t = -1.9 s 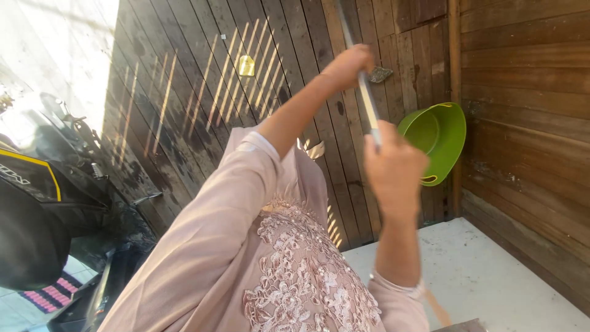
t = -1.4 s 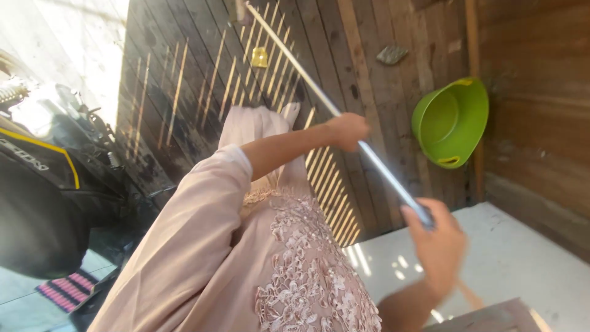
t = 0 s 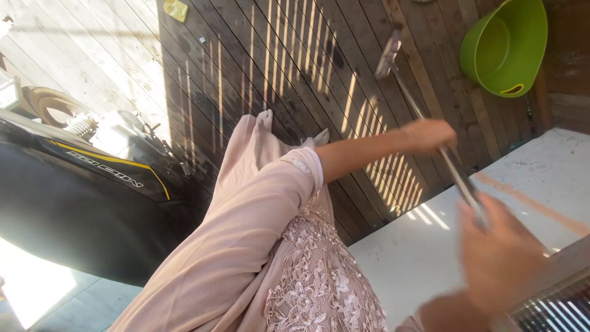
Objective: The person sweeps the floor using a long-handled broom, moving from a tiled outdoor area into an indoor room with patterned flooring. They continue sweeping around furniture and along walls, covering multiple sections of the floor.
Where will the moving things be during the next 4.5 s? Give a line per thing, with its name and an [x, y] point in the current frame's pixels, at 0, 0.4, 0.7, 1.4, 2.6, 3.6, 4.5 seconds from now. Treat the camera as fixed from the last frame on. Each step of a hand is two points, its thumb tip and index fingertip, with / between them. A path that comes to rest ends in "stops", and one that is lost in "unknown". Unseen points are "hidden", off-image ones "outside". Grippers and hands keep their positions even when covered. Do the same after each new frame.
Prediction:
long-handled broom: [426, 124] [270, 42] [281, 13] [246, 61] [191, 74] outside outside
left hand: [440, 155]/[443, 149] [301, 69]/[301, 71] [343, 26]/[336, 45] [291, 100]/[290, 101] [250, 72]/[243, 58] outside outside
right hand: [462, 209]/[482, 199] [301, 120]/[308, 107] [365, 108]/[369, 102] [327, 135]/[328, 135] outside unknown

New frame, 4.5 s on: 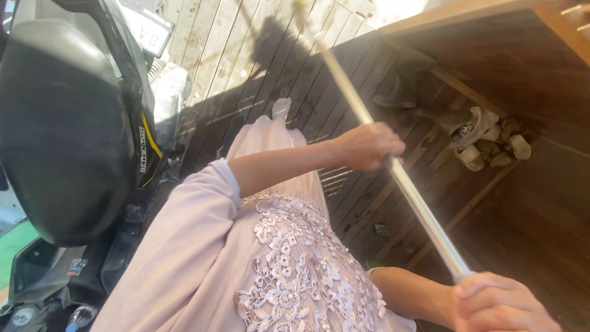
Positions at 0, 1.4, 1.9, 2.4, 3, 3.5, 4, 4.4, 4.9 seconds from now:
long-handled broom: [364, 115] outside outside outside outside outside [339, 77] [314, 41] outside
left hand: [393, 160]/[389, 154] outside outside outside outside outside [310, 107]/[318, 116] [276, 66]/[273, 69] [339, 8]/[345, 1]
right hand: [454, 287]/[469, 326] [467, 3]/[483, 32] outside outside outside outside [212, 290]/[195, 289] [294, 105]/[264, 110] outside/[337, 22]

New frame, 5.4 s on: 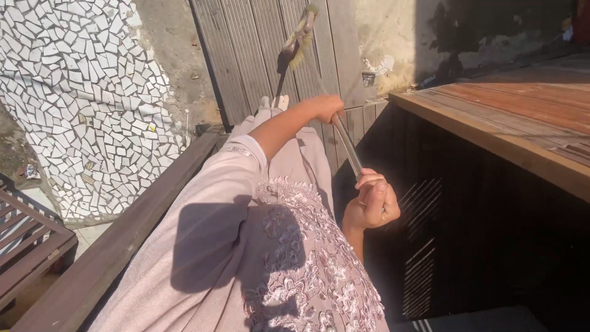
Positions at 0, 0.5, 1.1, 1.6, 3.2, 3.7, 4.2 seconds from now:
long-handled broom: [330, 109] outside outside outside outside outside outside
left hand: [332, 121]/[333, 118] [396, 26]/[400, 24] outside outside outside outside outside
right hand: [383, 184]/[363, 199] [453, 79]/[449, 117] outside outside outside outside outside

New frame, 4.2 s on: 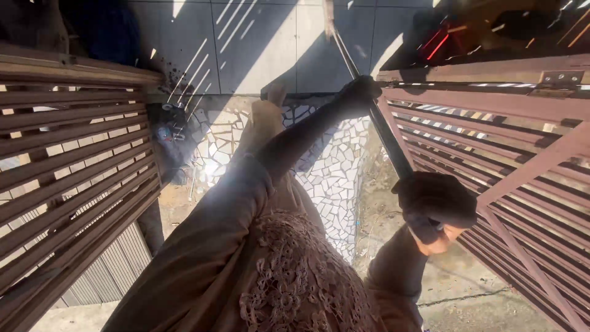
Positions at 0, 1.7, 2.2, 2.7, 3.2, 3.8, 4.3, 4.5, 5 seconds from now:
long-handled broom: [361, 88] outside outside outside outside outside outside outside outside
left hand: [378, 108]/[379, 100] outside outside outside outside outside outside outside outside
right hand: [411, 220]/[427, 227] outside outside unknown

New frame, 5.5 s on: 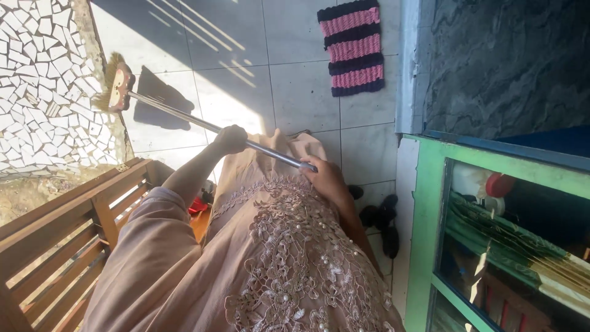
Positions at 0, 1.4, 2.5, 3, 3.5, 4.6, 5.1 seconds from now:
long-handled broom: [212, 128] outside outside outside outside outside outside
left hand: [249, 144]/[247, 142] [510, 8]/[512, 11] outside outside outside outside outside
right hand: [301, 171]/[300, 162] outside outside outside outside outside outside

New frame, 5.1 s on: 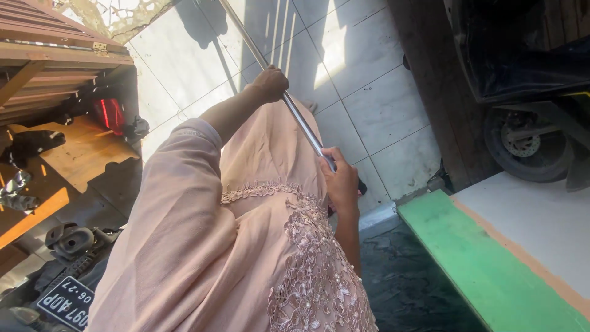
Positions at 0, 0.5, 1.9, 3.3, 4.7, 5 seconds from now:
long-handled broom: [263, 65] [365, 209] [160, 144] outside outside outside
left hand: [283, 94]/[283, 91] [377, 238]/[376, 240] [178, 148]/[183, 143] [310, 307]/[312, 307] outside outside
right hand: [322, 160]/[323, 153] outside [186, 217]/[189, 212] outside outside outside

